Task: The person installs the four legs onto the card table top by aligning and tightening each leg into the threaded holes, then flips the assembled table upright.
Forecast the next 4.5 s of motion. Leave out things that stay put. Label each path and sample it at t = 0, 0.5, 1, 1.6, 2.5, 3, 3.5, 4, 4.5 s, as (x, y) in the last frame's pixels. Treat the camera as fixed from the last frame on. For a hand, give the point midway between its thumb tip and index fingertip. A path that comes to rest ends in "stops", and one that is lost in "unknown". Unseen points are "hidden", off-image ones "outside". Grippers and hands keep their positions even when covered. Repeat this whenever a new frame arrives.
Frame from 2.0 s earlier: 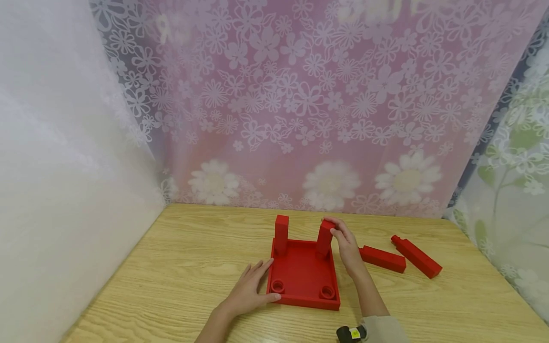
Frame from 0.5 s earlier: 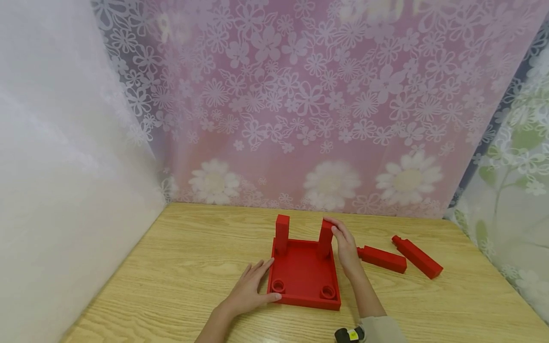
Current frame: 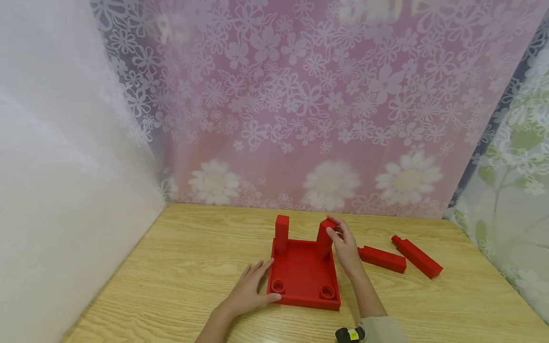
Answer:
right hand: (331, 221) (330, 222) (334, 220) (333, 219) (332, 221) (332, 221) (334, 221) (367, 231) (386, 253)

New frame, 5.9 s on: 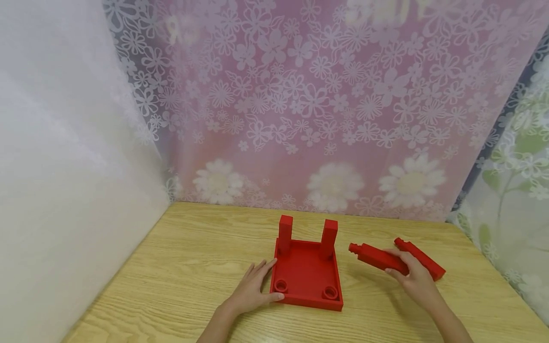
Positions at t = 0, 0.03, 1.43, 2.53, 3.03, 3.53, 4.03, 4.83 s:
red table leg: (379, 258) (378, 258) (319, 265) (301, 270) (296, 267) (289, 266) (281, 268) (278, 273)
right hand: (389, 259) (388, 259) (333, 266) (312, 267) (309, 262) (300, 261) (285, 263) (282, 259)

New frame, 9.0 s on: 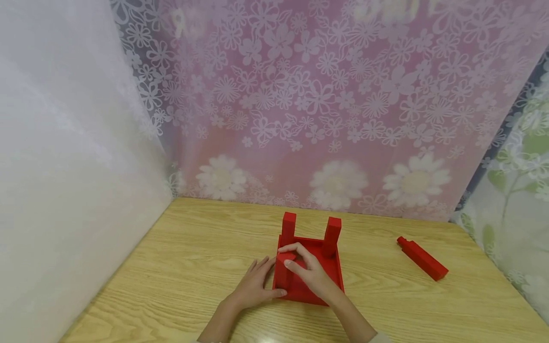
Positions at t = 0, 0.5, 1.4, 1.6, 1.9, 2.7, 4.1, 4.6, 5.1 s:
right hand: (288, 255) (287, 255) (289, 252) (288, 253) (286, 254) (287, 252) (316, 245) (375, 240) (423, 252)

